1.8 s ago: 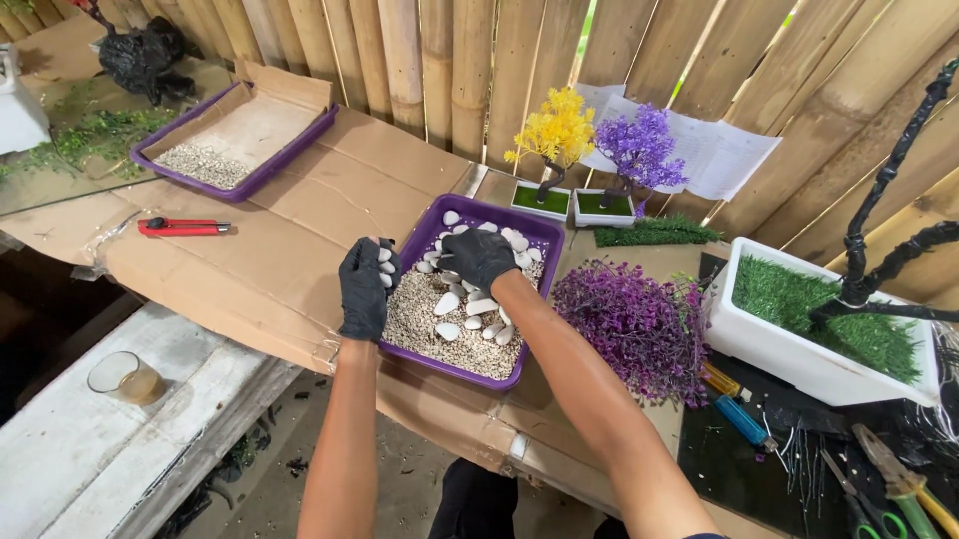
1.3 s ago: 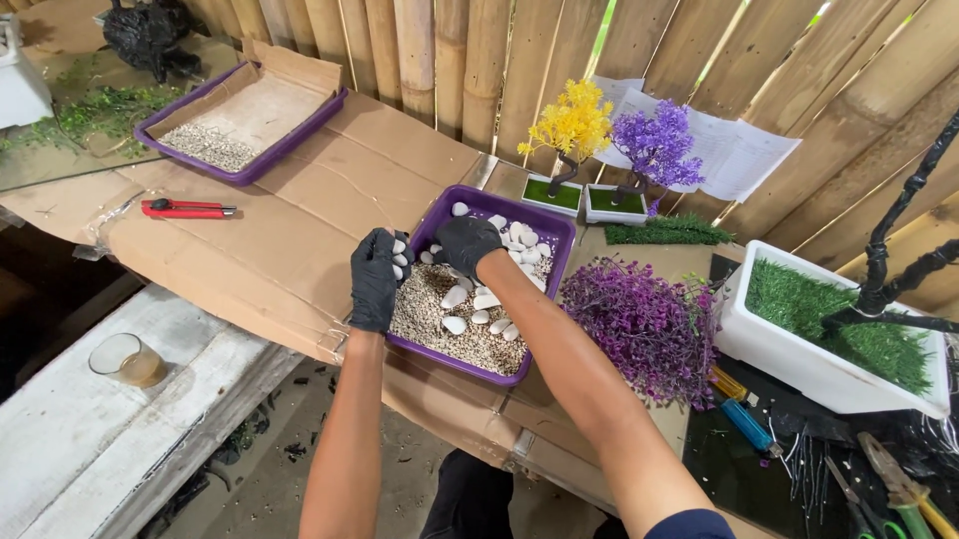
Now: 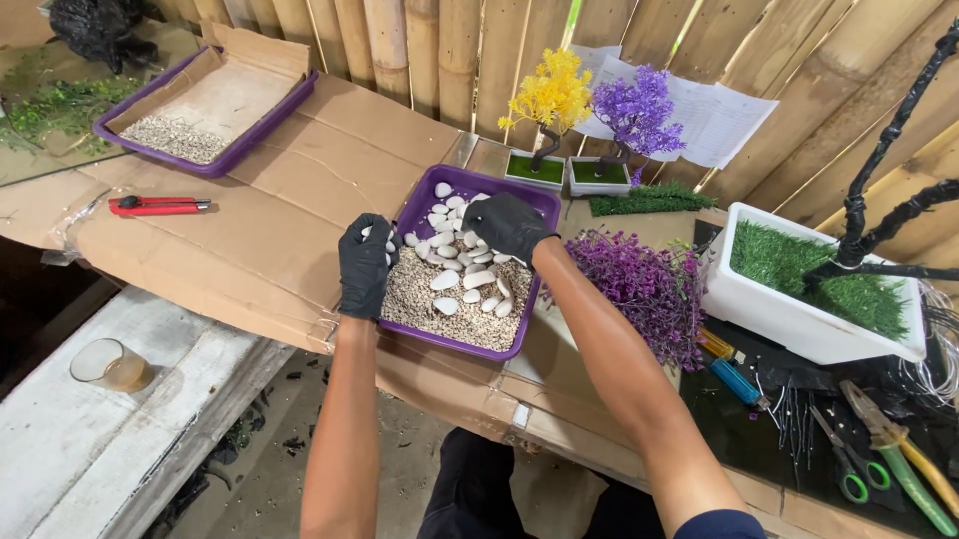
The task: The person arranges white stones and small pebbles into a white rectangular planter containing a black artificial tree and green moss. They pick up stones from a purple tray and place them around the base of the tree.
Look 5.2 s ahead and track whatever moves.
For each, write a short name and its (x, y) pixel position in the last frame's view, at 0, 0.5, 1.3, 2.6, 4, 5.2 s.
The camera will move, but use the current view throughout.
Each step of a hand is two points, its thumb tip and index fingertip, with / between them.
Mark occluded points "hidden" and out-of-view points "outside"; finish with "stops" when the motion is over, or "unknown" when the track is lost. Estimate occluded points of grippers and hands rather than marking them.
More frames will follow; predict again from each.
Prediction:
handful of white stones: (388, 246) (389, 247) (394, 247) (393, 248) (758, 262) (758, 262)
few white stones: (470, 237) hidden hidden (703, 279) (830, 295) (830, 295)
left hand: (392, 219)/(391, 226) (395, 222)/(393, 228) (403, 223)/(405, 229) (397, 220)/(397, 245) (801, 236)/(807, 233) (544, 212)/(561, 204)
right hand: (469, 225)/(463, 222) (487, 235)/(490, 234) (483, 252)/(489, 243) (695, 281)/(688, 272) (843, 263)/(847, 259) (860, 267)/(860, 274)

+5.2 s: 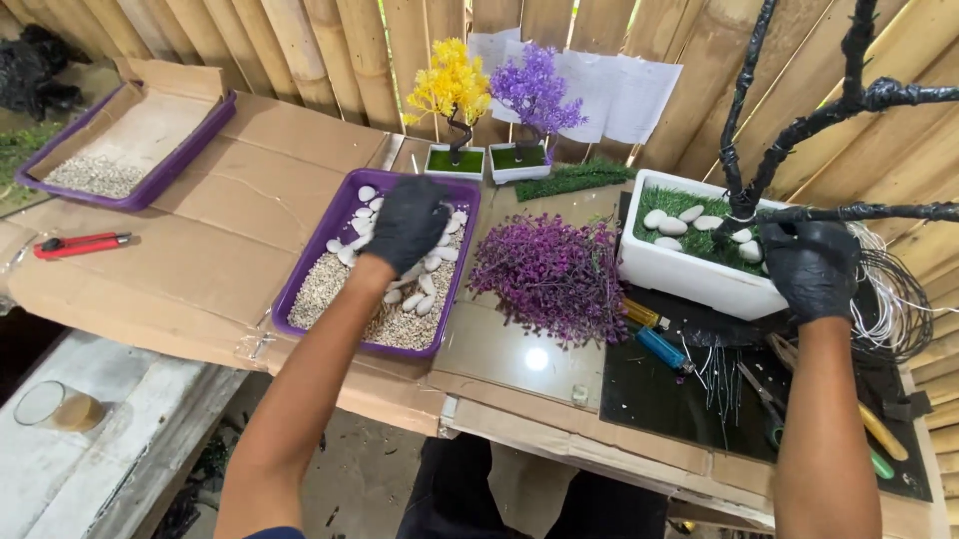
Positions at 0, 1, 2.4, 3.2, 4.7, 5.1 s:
handful of white stones: hidden (352, 220) (310, 175) (315, 152) (383, 193) (279, 154)
left hand: (442, 201)/(460, 191) (352, 219)/(353, 212) (310, 146)/(307, 142) (312, 143)/(325, 142) (403, 194)/(392, 198) (282, 128)/(287, 119)
right hand: (765, 217)/(769, 224) (773, 225)/(767, 246) (775, 226)/(777, 235) (772, 226)/(775, 241) (773, 220)/(775, 230) (769, 219)/(775, 231)

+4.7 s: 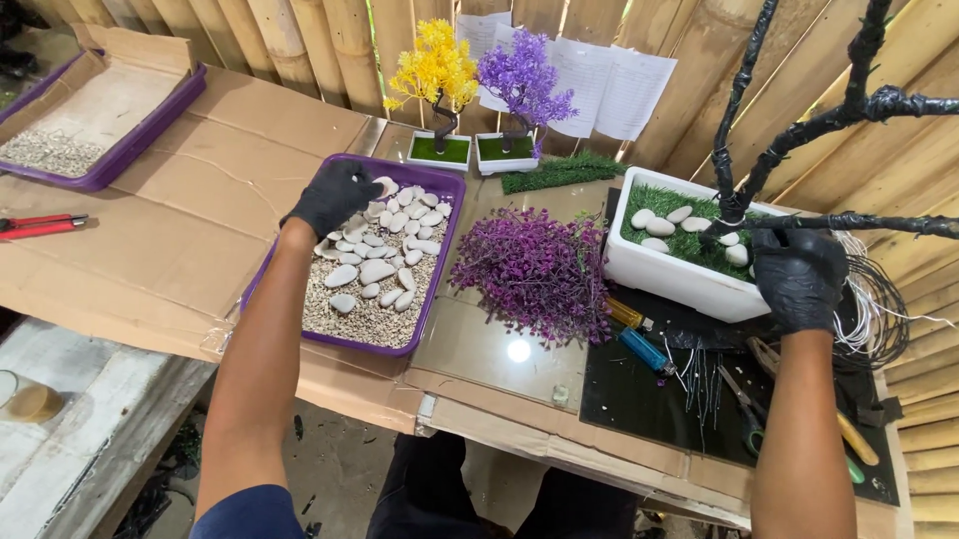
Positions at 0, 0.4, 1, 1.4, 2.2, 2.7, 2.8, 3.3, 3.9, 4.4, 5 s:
handful of white stones: (364, 183) (249, 139) (356, 185) (357, 190) (361, 190) (381, 196) (385, 197) (402, 201) hidden hidden hidden
left hand: (385, 185)/(373, 189) (251, 110)/(257, 100) (367, 155)/(360, 152) (356, 165)/(364, 163) (368, 191)/(366, 178) (377, 186)/(377, 174) (389, 200)/(392, 193) (404, 209)/(408, 193) (408, 205)/(413, 197) (413, 195)/(407, 212) (397, 197)/(396, 188)

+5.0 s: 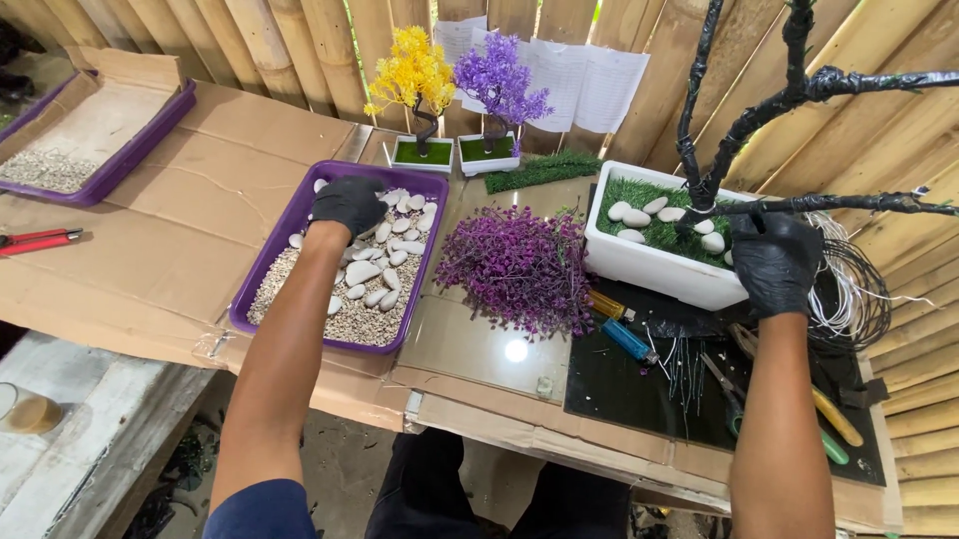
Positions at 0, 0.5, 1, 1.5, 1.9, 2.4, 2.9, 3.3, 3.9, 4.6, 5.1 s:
handful of white stones: hidden (333, 176) (281, 190) (363, 206) (391, 206) (420, 207) (435, 159) (636, 174) (641, 211) stops
left hand: (382, 201)/(381, 193) (339, 147)/(344, 159) (263, 172)/(271, 169) (376, 203)/(384, 204) (403, 221)/(404, 228) (421, 205)/(422, 211) (447, 152)/(444, 152) (646, 169)/(647, 168) (670, 156)/(670, 153) (396, 253)/(382, 259) (411, 236)/(405, 230)

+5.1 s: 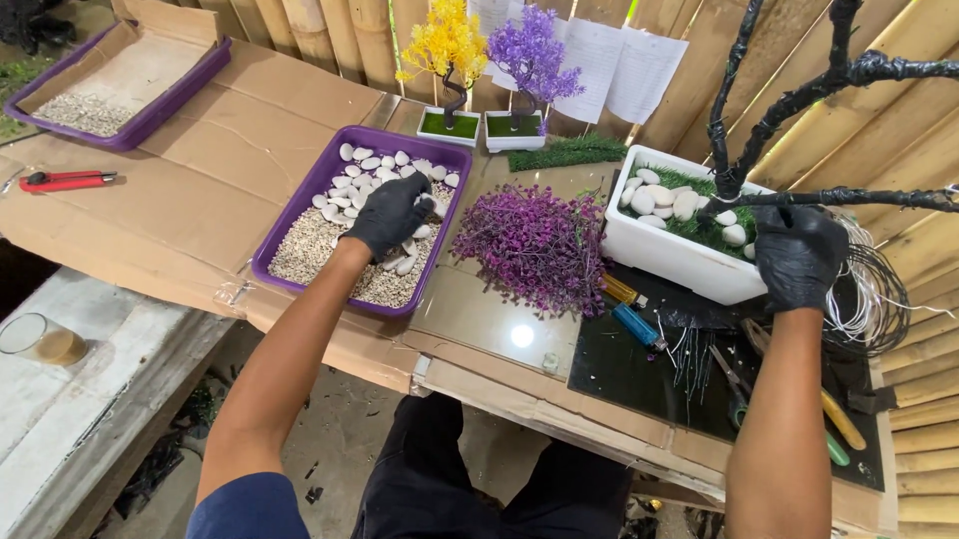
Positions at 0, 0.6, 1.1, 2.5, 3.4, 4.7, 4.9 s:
handful of white stones: (424, 199) (404, 197) (390, 201) (334, 216) (293, 195) (389, 190) (402, 189)
left hand: (431, 203)/(425, 196) (410, 209)/(416, 196) (406, 208)/(401, 202) (358, 222)/(347, 223) (324, 191)/(328, 190) (411, 207)/(410, 219) (416, 189)/(414, 201)

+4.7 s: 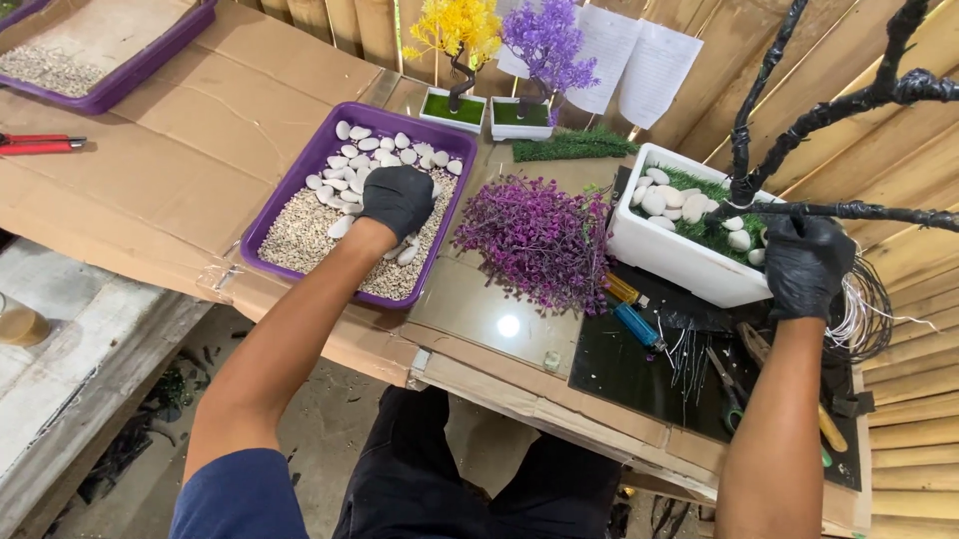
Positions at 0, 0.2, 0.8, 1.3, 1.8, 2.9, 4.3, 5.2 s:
handful of white stones: (398, 175) (411, 175) (335, 153) (301, 153) (334, 190) (346, 193) (331, 202) (370, 204)
left hand: (416, 193)/(413, 205) (426, 176)/(422, 189) (329, 117)/(339, 126) (297, 136)/(318, 148) (338, 196)/(333, 199) (347, 200)/(346, 188) (331, 210)/(331, 211) (374, 208)/(370, 195)

